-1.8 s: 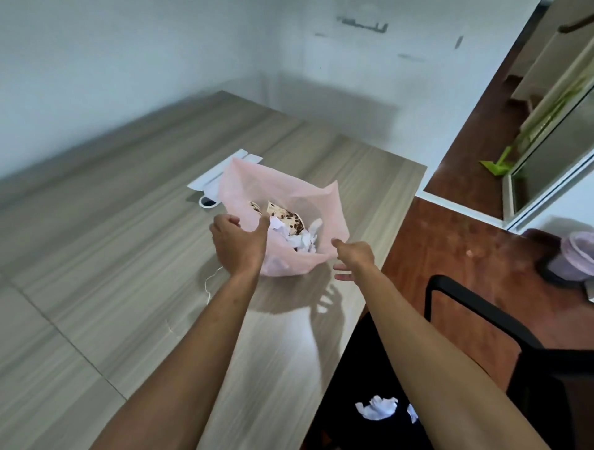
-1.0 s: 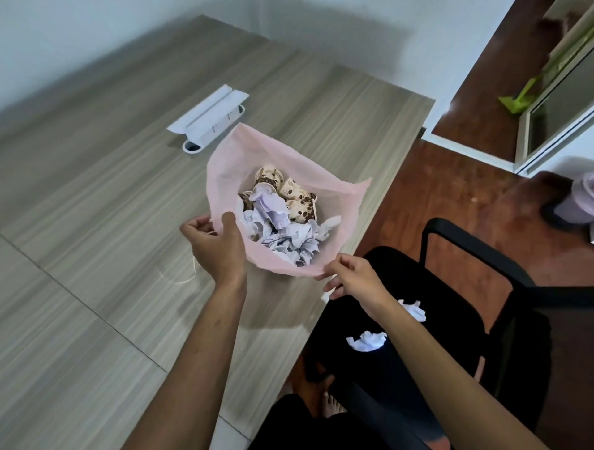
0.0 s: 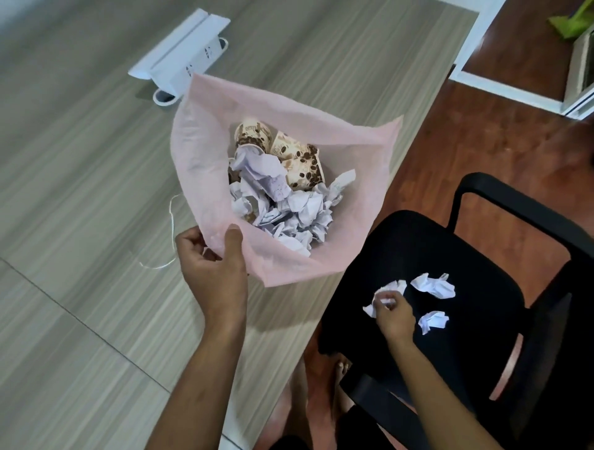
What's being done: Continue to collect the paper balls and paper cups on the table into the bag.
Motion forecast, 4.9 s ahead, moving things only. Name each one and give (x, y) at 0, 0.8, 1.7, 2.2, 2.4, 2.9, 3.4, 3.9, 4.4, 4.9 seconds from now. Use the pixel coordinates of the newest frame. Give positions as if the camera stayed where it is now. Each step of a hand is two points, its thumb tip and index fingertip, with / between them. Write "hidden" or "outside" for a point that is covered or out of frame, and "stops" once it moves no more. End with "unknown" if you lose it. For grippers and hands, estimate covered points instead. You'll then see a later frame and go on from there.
pink plastic bag: (278, 181) (298, 180) (298, 186) (301, 188) (295, 186) (303, 188) (314, 182) (304, 180) (305, 178) (289, 172)
crumpled white paper ball: (385, 295) (310, 199) (310, 199) (310, 199) (310, 199) (310, 199) (310, 199) (310, 199) (310, 199) hidden
crumpled white paper ball: (432, 321) (432, 321) (427, 318) (435, 274) (447, 194) hidden hidden hidden hidden hidden
crumpled white paper ball: (433, 286) (433, 286) (433, 286) (433, 286) (434, 285) (434, 283) (434, 282) (416, 284) (431, 231) (291, 158)
left hand: (229, 227)/(212, 231) (273, 219)/(264, 203) (299, 229)/(292, 209) (286, 236)/(278, 214) (264, 237)/(252, 216) (277, 233)/(271, 218) (322, 221)/(314, 204) (314, 221)/(310, 205) (291, 223)/(282, 205) (246, 202)/(242, 190)
right hand: (378, 301)/(376, 299) (429, 232)/(426, 223) (400, 321)/(409, 317) (415, 286)/(425, 276) (415, 234)/(429, 209) (403, 202)/(393, 190) (411, 284)/(424, 269) (415, 292)/(413, 284) (434, 236)/(438, 234) (285, 193)/(270, 181)

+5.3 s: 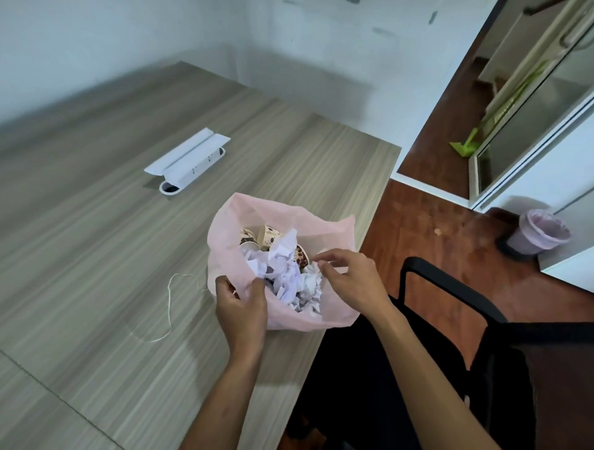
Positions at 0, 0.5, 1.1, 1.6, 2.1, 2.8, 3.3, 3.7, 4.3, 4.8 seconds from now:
black office chair: (455, 371) (455, 371) (455, 371) (459, 383) (446, 379) (395, 336) (384, 308) (394, 320) (408, 321) (417, 325)
left hand: (256, 281)/(246, 280) (261, 297)/(217, 291) outside/(531, 414) outside outside outside/(558, 442) outside/(482, 380) outside/(478, 385) outside/(463, 372) (383, 288)/(380, 263)
right hand: (320, 262)/(312, 260) (371, 293)/(362, 286) outside outside outside (578, 374)/outside (499, 313)/(529, 289) (507, 324)/(542, 297) (502, 315)/(532, 287) (393, 274)/(401, 273)

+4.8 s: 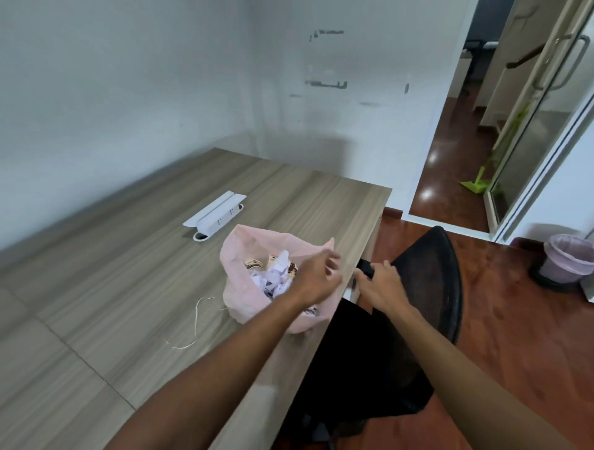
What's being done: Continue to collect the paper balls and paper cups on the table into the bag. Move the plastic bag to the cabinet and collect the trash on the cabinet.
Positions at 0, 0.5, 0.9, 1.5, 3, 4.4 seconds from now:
pink plastic bag: (271, 276) (281, 279) (327, 222) (557, 174) outside outside
left hand: (340, 277)/(339, 261) (239, 231)/(232, 238) (280, 173)/(281, 177) (501, 127)/(505, 129) outside outside
right hand: (355, 273)/(369, 276) (337, 269)/(336, 272) (398, 193)/(394, 196) outside outside outside

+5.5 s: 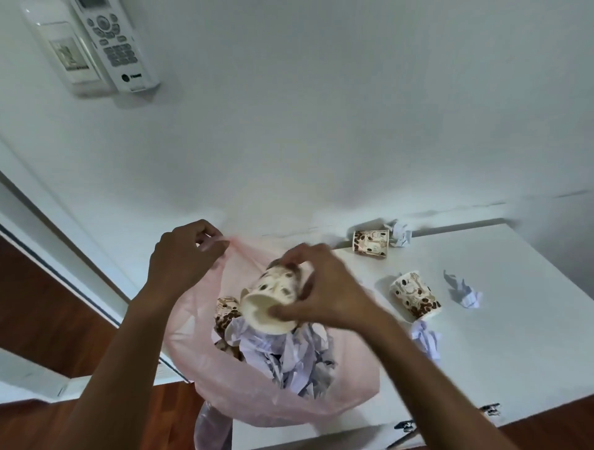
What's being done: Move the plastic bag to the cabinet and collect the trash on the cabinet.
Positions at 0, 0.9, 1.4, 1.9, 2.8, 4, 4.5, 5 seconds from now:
pink plastic bag: (274, 339) (290, 336) (290, 333) (287, 335) (334, 313) (334, 315) (337, 313) (336, 309)
coffee-bean patterned paper cup: (271, 299) (319, 270) stops
coffee-bean patterned paper cup: (415, 295) (415, 295) (415, 295) (415, 295) (421, 289) (361, 265) (308, 294) (320, 290)
crumpled white paper ball: hidden (356, 276) (298, 283) hidden hidden hidden hidden hidden
left hand: (227, 239)/(219, 241) (249, 223)/(246, 222) (267, 240)/(250, 217) (243, 256)/(243, 255) (287, 258)/(260, 235) (272, 250)/(263, 232) (275, 249)/(268, 231) (269, 248)/(261, 231)
right hand: (271, 318)/(279, 264) (348, 287)/(351, 285) (314, 280)/(315, 277) (307, 291)/(313, 270) (412, 302)/(429, 284) (364, 285)/(370, 242) (325, 306)/(319, 277) (396, 227)/(395, 225)

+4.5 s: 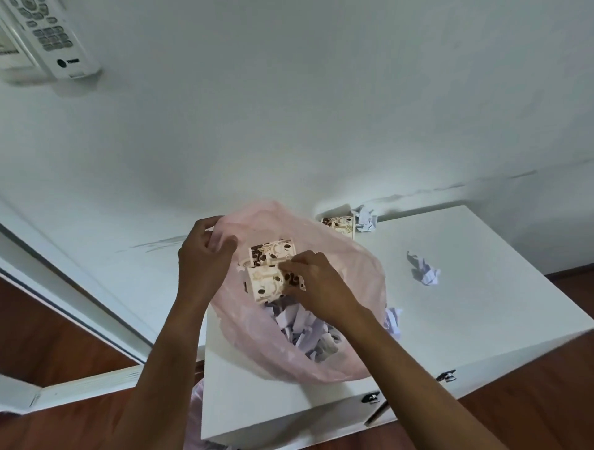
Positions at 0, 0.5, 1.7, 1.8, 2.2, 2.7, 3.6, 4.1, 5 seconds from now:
pink plastic bag: (297, 295) (298, 292) (297, 295) (291, 297) (288, 291) (287, 296) (314, 296) (311, 293) (307, 296)
coffee-bean patterned paper cup: (275, 281) (293, 274) stops
coffee-bean patterned paper cup: (339, 225) (339, 225) (305, 199) (289, 233) (240, 259) (264, 261) stops
crumpled white paper ball: (366, 219) (366, 219) (366, 219) (366, 219) (366, 219) (366, 219) (356, 216) (352, 187) hidden
left hand: (233, 236)/(225, 218) (228, 235)/(219, 220) (225, 229)/(216, 213) (224, 230)/(215, 214) (216, 226)/(213, 210) (237, 229)/(235, 215) (263, 225)/(257, 217) (251, 219)/(246, 212) (261, 230)/(260, 219)
right hand: (288, 290)/(281, 262) (354, 210)/(353, 208) (335, 207)/(338, 200) (319, 232)/(320, 225) (255, 253)/(246, 249) (318, 233)/(317, 223) (354, 225)/(352, 213) (340, 193)/(349, 179) (379, 298)/(386, 282)

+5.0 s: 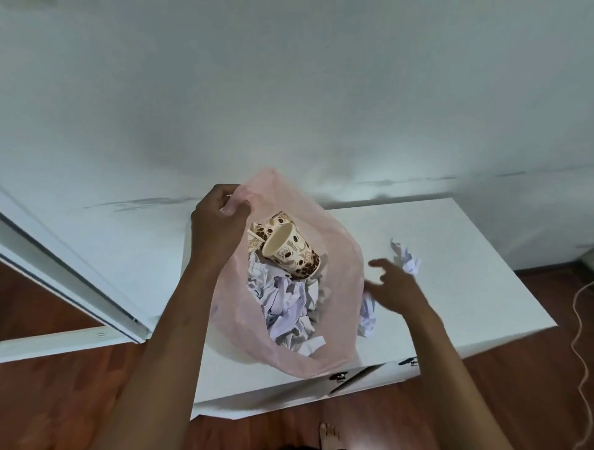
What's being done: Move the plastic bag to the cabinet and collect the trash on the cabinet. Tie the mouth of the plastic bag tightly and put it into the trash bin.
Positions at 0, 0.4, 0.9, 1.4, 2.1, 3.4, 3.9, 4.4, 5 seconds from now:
pink plastic bag: (288, 276) (287, 274) (281, 270) (282, 269) (288, 268) (270, 240) (281, 222) (284, 204) (287, 214)
crumpled pale lilac paper ball: (368, 315) (370, 298) (305, 225) (262, 222) (262, 222) (262, 222) (262, 222) hidden hidden
small crumpled white paper: (407, 260) (407, 260) (407, 260) (407, 260) (381, 217) hidden hidden hidden hidden
left hand: (245, 202)/(245, 190) (244, 201)/(243, 191) (227, 193)/(228, 185) (222, 185)/(223, 171) (239, 183)/(240, 172) (149, 193)/(160, 166) (175, 172)/(184, 181) (107, 152)/(99, 147) (118, 159)/(120, 148)
right hand: (360, 284)/(368, 268) (352, 296)/(365, 279) (283, 240)/(300, 199) (316, 194)/(320, 183) (377, 225)/(378, 211) (356, 194)/(348, 194) (363, 171)/(357, 173) (411, 144)/(401, 140) (403, 163)/(401, 168)

